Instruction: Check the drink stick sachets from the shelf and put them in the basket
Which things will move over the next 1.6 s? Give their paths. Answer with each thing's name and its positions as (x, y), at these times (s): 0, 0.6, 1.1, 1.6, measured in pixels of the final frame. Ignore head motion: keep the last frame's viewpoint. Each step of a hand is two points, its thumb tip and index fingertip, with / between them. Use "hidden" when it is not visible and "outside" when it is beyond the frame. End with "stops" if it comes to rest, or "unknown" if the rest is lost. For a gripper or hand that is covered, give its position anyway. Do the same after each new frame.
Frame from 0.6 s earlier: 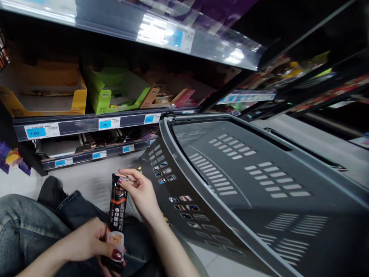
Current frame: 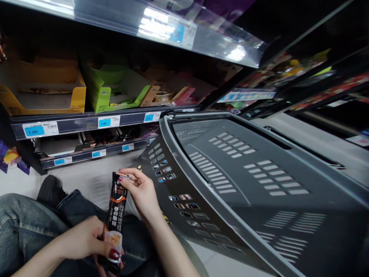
black drink stick sachet: (115, 222) (106, 202) (105, 211) (104, 211)
left hand: (122, 257)/(121, 259) (110, 223)/(113, 216) (102, 232)/(112, 234) (112, 210)/(116, 213)
right hand: (118, 177)/(119, 172) (125, 172)/(118, 169) (120, 176)/(119, 179) (110, 183)/(110, 186)

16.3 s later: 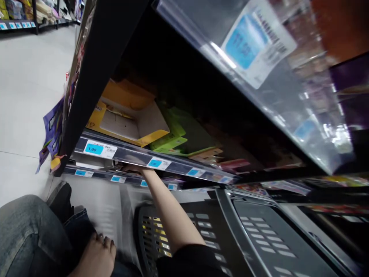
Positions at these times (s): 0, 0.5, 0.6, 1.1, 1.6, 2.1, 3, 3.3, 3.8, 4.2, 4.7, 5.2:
black drink stick sachet: hidden hidden (132, 172) (124, 244) (124, 276) (129, 268) (132, 227) (134, 229) (137, 235) (138, 235) stops
black drink stick sachet: hidden hidden hidden (114, 239) (115, 258) (118, 253) (94, 216) (96, 220) (100, 223) stops
black drink stick sachet: hidden hidden hidden (101, 235) (107, 251) (109, 245) (87, 218) (88, 222) (92, 226) stops
left hand: (110, 253)/(113, 242) (112, 268)/(114, 246) (117, 261)/(119, 249) (120, 233)/(119, 225) (136, 276)/(132, 253) outside/(131, 251) (115, 218)/(101, 194) (114, 219)/(101, 201) (118, 223)/(106, 211) (115, 219)/(104, 208) (113, 218)/(104, 207) (113, 217)/(105, 207)

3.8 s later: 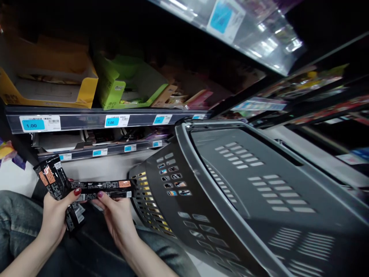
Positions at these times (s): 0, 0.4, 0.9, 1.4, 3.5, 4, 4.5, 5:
black drink stick sachet: (102, 190) (101, 190) (102, 190) (101, 190) (321, 228) hidden hidden hidden
black drink stick sachet: (65, 192) (62, 190) (63, 192) (64, 191) (90, 214) (86, 224) (104, 202) (98, 200)
black drink stick sachet: (56, 195) (54, 195) (55, 196) (56, 196) (80, 209) (76, 211) (73, 192) (56, 192)
left hand: (81, 186)/(74, 180) (76, 183)/(70, 179) (74, 183)/(69, 178) (74, 182)/(71, 178) (102, 216)/(93, 196) (96, 219)/(97, 203) (94, 213)/(87, 196) (76, 191)/(68, 179)
right hand: (99, 191)/(102, 179) (115, 187)/(107, 184) (132, 187)/(104, 185) (128, 188)/(107, 185) unknown

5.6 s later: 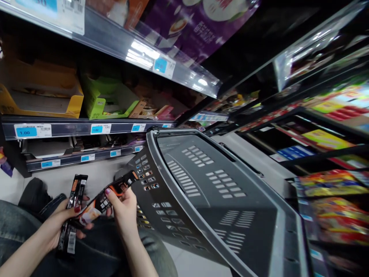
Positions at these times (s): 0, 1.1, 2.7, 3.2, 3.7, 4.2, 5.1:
black drink stick sachet: (107, 199) (106, 200) (239, 177) hidden hidden hidden hidden
black drink stick sachet: (73, 215) (65, 204) hidden hidden (71, 212) (89, 202) (103, 202)
left hand: (85, 204)/(82, 197) (83, 213)/(77, 190) unknown
right hand: (106, 187)/(112, 191) (126, 190)/(115, 176) (226, 185)/(229, 183) (180, 172)/(185, 173) (131, 212)/(122, 195) (110, 181)/(110, 190) (126, 186)/(116, 176)

